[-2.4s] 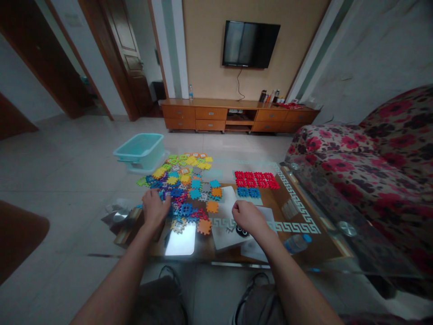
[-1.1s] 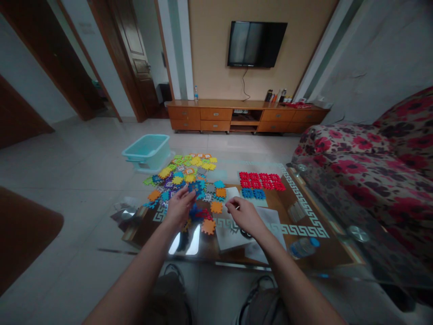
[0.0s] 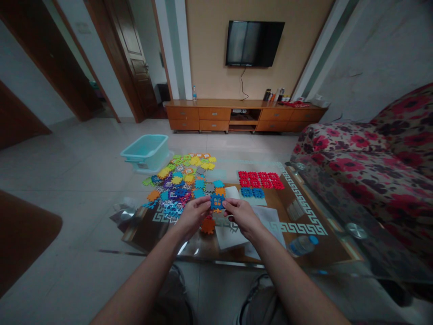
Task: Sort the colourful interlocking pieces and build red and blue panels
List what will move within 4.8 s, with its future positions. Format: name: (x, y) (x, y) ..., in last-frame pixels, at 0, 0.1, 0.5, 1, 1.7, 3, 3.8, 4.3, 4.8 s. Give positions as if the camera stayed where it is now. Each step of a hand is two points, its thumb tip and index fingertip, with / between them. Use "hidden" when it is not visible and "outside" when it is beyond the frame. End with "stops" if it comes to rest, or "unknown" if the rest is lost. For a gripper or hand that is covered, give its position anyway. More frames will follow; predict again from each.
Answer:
blue interlocking square piece: (216, 202) (217, 202) (216, 202) (219, 198) (220, 199) (227, 198) (228, 199) (226, 198) (223, 200)
blue interlocking square piece: (156, 180) (156, 180) (156, 180) (156, 180) (158, 181) (217, 199) (214, 201) (212, 201) (218, 203)
left hand: (213, 203)/(211, 199) (213, 202)/(211, 199) (212, 201)/(210, 199) (168, 190)/(166, 185) (163, 187)/(159, 186) (211, 203)/(205, 196) (213, 203)/(208, 198) (214, 203)/(208, 198) (219, 204)/(217, 200)
right hand: (221, 203)/(220, 204) (220, 204)/(221, 205) (221, 203)/(220, 204) (225, 200)/(224, 201) (226, 199)/(224, 200) (232, 200)/(231, 198) (231, 199)/(230, 197) (230, 199)/(229, 197) (226, 202)/(224, 199)

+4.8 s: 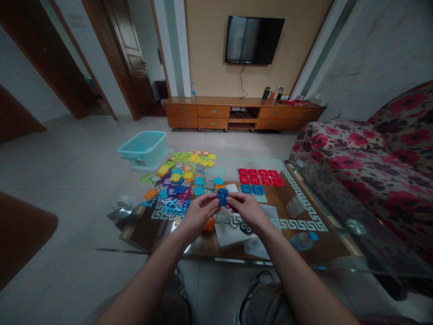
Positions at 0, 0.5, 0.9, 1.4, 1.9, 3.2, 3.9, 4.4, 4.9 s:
blue interlocking square piece: (223, 197) (222, 200) (222, 201) (221, 207) (221, 208) (220, 213) (219, 213) (211, 199) (212, 196)
blue interlocking square piece: (221, 197) (220, 200) (220, 201) (219, 208) (220, 208) (217, 214) (217, 214) (209, 200) (210, 197)
left hand: (220, 200)/(218, 197) (223, 205)/(218, 200) (220, 202)/(212, 197) (223, 208)/(215, 202) (223, 209)/(218, 204) (221, 202)/(222, 210) (221, 202)/(221, 210) (209, 192)/(210, 195) (208, 191)/(210, 191)
right hand: (227, 199)/(224, 195) (224, 200)/(222, 199) (225, 201)/(220, 199) (221, 218)/(215, 196) (222, 218)/(215, 196) (219, 222)/(212, 203) (219, 222)/(211, 204) (214, 215)/(218, 194) (212, 207)/(213, 205)

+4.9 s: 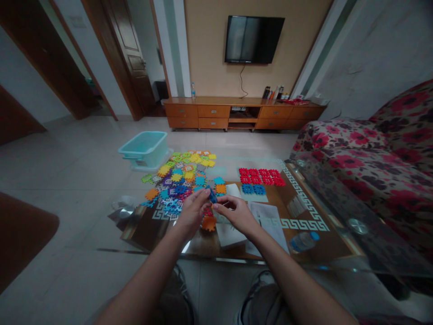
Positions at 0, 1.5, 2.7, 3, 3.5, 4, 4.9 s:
blue interlocking square piece: (212, 196) (213, 195) (215, 193) (236, 180) (275, 186) (272, 190) (272, 190)
blue interlocking square piece: (211, 197) (212, 196) (213, 194) (235, 181) (275, 188) (272, 191) (272, 190)
right hand: (213, 206)/(214, 204) (215, 207)/(217, 203) (217, 204)/(219, 201) (239, 189)/(240, 188) (273, 191)/(279, 193) (270, 194)/(277, 197) (269, 194)/(276, 197)

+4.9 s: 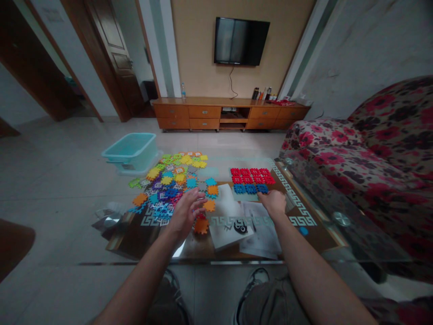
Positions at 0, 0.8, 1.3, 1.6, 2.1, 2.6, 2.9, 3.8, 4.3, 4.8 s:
blue interlocking window piece: hidden hidden (180, 210) (180, 210) hidden hidden hidden (199, 201) (203, 206) (206, 208)
left hand: (197, 192)/(199, 190) (197, 191)/(199, 191) (213, 213)/(207, 204) (213, 221)/(210, 209) (187, 215)/(189, 199) (181, 213)/(188, 201) (178, 214)/(187, 197) (205, 208)/(200, 193) (209, 211)/(204, 198) (203, 204)/(203, 199)
right hand: (260, 193)/(267, 196) (260, 193)/(267, 196) (262, 192)/(267, 194) (237, 196)/(236, 199) (220, 212)/(217, 214) (221, 214)/(219, 216) (220, 214)/(219, 216) (217, 207)/(213, 209) (213, 207)/(212, 214) (216, 210)/(215, 217)

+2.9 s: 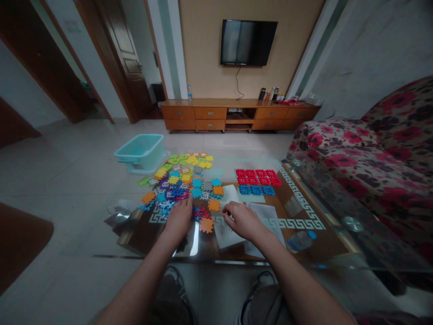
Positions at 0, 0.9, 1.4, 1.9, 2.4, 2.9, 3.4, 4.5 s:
blue interlocking window piece: hidden (205, 201) (208, 205) (212, 207) (215, 210) (224, 212) (224, 211) (218, 198)
blue interlocking window piece: hidden hidden hidden hidden hidden (191, 204) (192, 204) (205, 201)
left hand: (185, 212)/(193, 197) (211, 207)/(206, 192) (215, 211)/(210, 197) (209, 203)/(209, 199) (211, 209)/(214, 206) (230, 244)/(232, 235) (194, 222)/(198, 212) (205, 203)/(202, 202)
right hand: (226, 214)/(224, 216) (222, 207)/(219, 208) (218, 207)/(218, 213) (221, 210)/(220, 217) (225, 213)/(223, 221) (231, 207)/(233, 217) (231, 208)/(233, 218) (227, 201)/(225, 207)

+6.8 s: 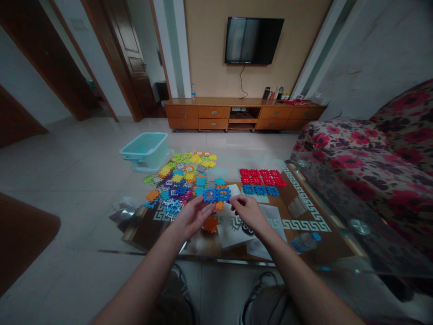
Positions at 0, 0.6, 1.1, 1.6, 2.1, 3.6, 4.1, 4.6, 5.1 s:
blue interlocking window piece: (223, 194) (223, 194) (225, 194) (225, 194) (224, 195) (219, 207) stops
blue interlocking window piece: (210, 195) (211, 195) (211, 195) (211, 196) (211, 196) (217, 206) stops
left hand: (204, 197)/(208, 194) (204, 196)/(206, 193) (205, 196)/(204, 193) (205, 197)/(205, 196) (206, 197)/(206, 196) (218, 205)/(213, 201) (218, 204)/(212, 200) (219, 207)/(213, 202) (221, 210)/(215, 202)
right hand: (231, 199)/(228, 205) (231, 199)/(228, 205) (231, 199)/(229, 207) (232, 199)/(229, 205) (231, 199)/(228, 206) (220, 206)/(224, 219) (221, 207)/(223, 220) (218, 219)/(215, 198) (218, 218)/(215, 200)

